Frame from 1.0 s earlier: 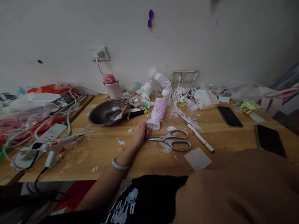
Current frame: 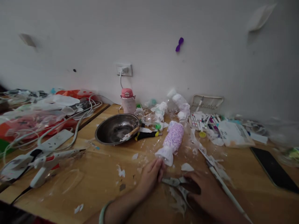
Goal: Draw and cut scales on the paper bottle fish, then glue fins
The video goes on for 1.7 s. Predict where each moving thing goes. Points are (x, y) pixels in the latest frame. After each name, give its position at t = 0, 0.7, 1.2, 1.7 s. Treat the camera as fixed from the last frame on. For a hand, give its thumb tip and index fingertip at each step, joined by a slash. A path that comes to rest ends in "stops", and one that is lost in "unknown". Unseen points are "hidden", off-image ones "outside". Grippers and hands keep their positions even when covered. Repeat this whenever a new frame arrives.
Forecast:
large silver scissors: (183, 185) (182, 184) (182, 173) hidden
left hand: (163, 157)/(164, 170) (164, 156)/(161, 164) (165, 160)/(163, 166) (163, 157)/(164, 165)
right hand: (194, 193)/(184, 179) (191, 193)/(189, 186) (190, 187)/(189, 183) unknown

